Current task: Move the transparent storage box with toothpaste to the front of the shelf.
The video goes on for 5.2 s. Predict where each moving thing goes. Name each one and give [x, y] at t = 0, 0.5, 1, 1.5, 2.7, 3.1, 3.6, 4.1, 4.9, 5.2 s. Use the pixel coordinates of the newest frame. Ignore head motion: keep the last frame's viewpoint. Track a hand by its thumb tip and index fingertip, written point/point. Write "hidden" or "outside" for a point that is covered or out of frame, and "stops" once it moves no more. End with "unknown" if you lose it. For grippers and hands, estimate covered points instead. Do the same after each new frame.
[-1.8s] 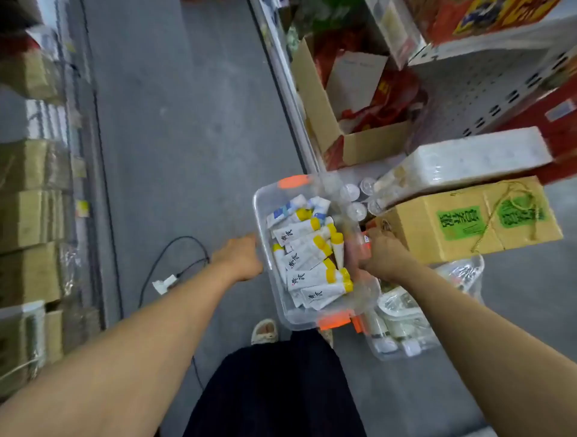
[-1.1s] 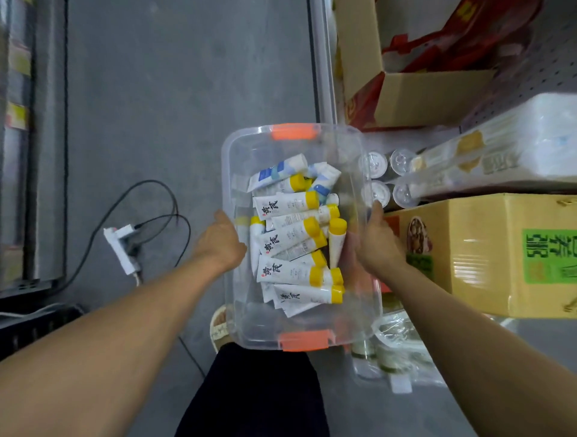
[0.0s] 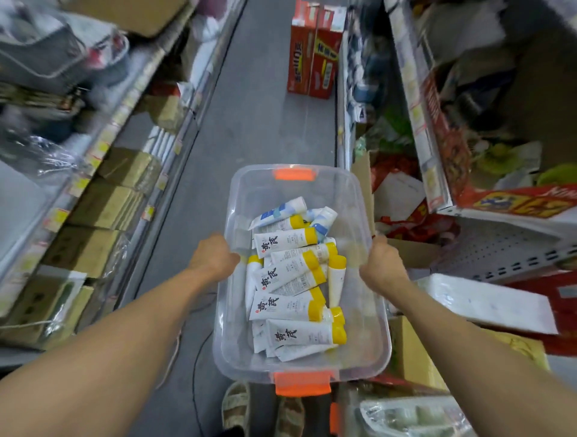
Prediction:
clear storage box with orange latches: [300, 273] [249, 182] [246, 78] outside outside outside outside outside outside outside
white tube with yellow cap: [287, 269] [232, 181] [230, 80] outside outside outside outside outside outside outside
white tube with yellow cap: [285, 240] [244, 164] [239, 80] [270, 6] outside outside outside outside outside outside
white tube with yellow cap: [286, 307] [238, 225] [236, 123] [269, 34] outside outside outside outside outside outside
white tube with yellow cap: [307, 332] [259, 250] [253, 140] [283, 47] outside outside outside outside [326, 5] [325, 6]
left hand: [232, 254]/[221, 247] [176, 153]/[160, 155] [180, 53]/[166, 52] outside outside outside outside outside outside outside
right hand: [369, 264]/[376, 247] [324, 168]/[334, 155] [310, 67]/[317, 60] outside outside outside outside outside outside outside

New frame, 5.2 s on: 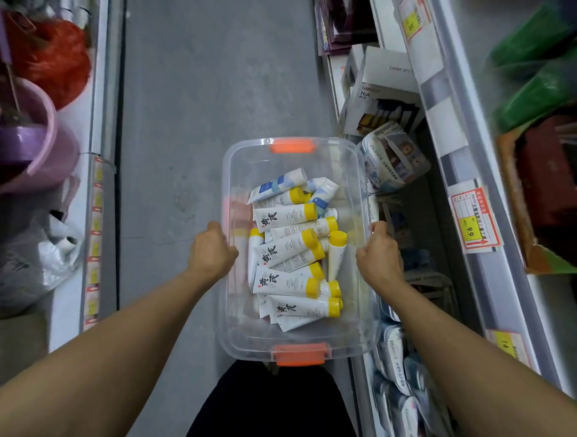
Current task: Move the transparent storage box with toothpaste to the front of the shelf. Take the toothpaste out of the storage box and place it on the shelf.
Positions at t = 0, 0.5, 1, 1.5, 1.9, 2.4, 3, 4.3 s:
white tube with yellow cap: [287, 247] [284, 249] [277, 250] [312, 225] [369, 190] [364, 203] [354, 219] [363, 238]
white tube with yellow cap: [305, 306] [303, 307] [303, 307] [303, 307] [303, 307] [303, 307] [304, 307] [293, 315]
white tube with yellow cap: hidden hidden hidden [301, 227] [301, 227] [301, 227] [305, 235] [309, 244]
left hand: [226, 247]/[218, 238] [231, 249]/[219, 217] [254, 219]/[256, 194] [261, 214]/[261, 190] [286, 207]/[290, 186] [263, 206]/[262, 174] [224, 251]/[215, 234] [219, 236]/[215, 224]
right hand: [364, 247]/[373, 229] [336, 254]/[341, 223] [306, 273]/[301, 255] [319, 243]/[334, 227] [360, 213]/[384, 203] [360, 229]/[382, 216] [349, 242]/[369, 230] [358, 263]/[376, 250]

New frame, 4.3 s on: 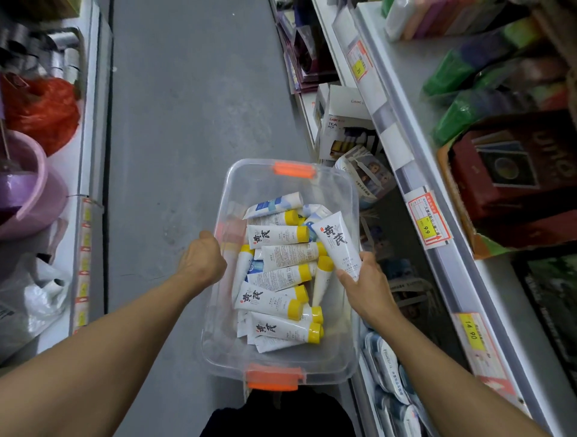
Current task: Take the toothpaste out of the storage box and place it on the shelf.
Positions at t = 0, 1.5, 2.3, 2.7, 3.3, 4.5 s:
white tube with yellow cap: [339, 245] [332, 255] [349, 239] [346, 231] [351, 176] hidden
white tube with yellow cap: [278, 235] [288, 235] [302, 236] [293, 231] [262, 192] hidden
white tube with yellow cap: [269, 302] [263, 292] [265, 294] [265, 294] [265, 294] hidden
white tube with yellow cap: [285, 329] [269, 320] [270, 321] [270, 321] [270, 321] hidden
left hand: [209, 257]/[206, 246] [240, 243]/[234, 215] [301, 242]/[310, 221] [289, 230]/[301, 218] [255, 194]/[231, 188] unknown
right hand: [338, 269]/[354, 256] [328, 278]/[351, 267] [339, 259]/[361, 250] [337, 253]/[358, 243] [338, 205]/[365, 195] unknown

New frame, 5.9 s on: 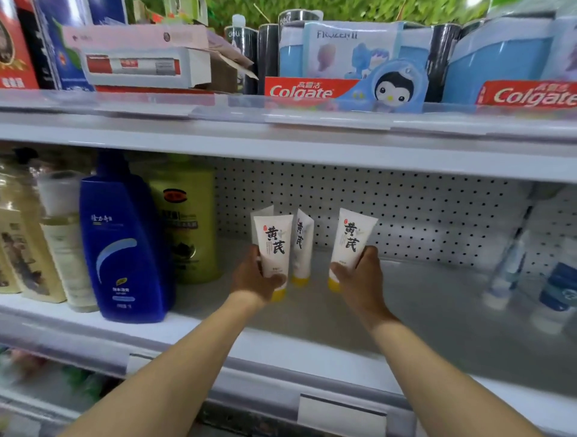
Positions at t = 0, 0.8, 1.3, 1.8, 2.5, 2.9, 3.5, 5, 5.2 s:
white tube with yellow cap: [349, 248] [332, 248] stops
white tube with yellow cap: [274, 254] [318, 265] [370, 253] stops
left hand: [283, 275]/[267, 253] [331, 293]/[313, 262] [394, 278]/[371, 255] [390, 279]/[366, 260] [271, 343]/[248, 318] outside outside outside outside
right hand: [334, 264]/[353, 256] [376, 312]/[395, 276] [409, 314]/[415, 276] [411, 323]/[414, 283] [332, 393]/[340, 314] outside outside outside outside

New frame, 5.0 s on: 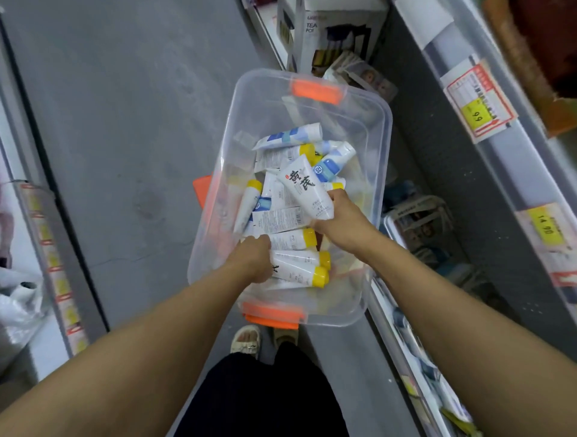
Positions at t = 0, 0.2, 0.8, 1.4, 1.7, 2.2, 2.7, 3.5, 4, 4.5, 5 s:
white tube with yellow cap: [307, 187] [314, 191] [335, 185] outside hidden hidden hidden hidden hidden hidden hidden
white tube with yellow cap: [296, 271] [296, 271] [298, 259] [304, 159] hidden hidden hidden hidden hidden hidden hidden
left hand: [267, 267]/[265, 247] [263, 267]/[264, 250] [285, 242]/[278, 242] outside/[344, 66] unknown
right hand: [310, 219]/[320, 196] [314, 219]/[326, 198] [325, 216]/[343, 197] [541, 101]/[543, 95] unknown

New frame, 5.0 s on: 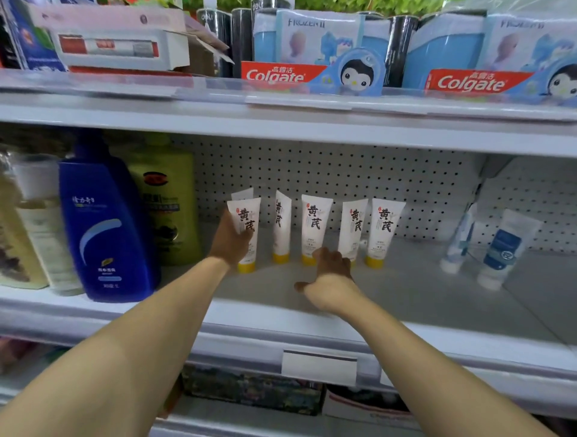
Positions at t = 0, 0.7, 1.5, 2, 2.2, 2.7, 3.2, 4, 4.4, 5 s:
left hand: [248, 231]/[236, 214] [175, 309]/[156, 277] outside outside outside outside outside outside outside outside
right hand: [293, 280]/[317, 253] [247, 325]/[252, 273] outside outside outside outside outside outside outside outside

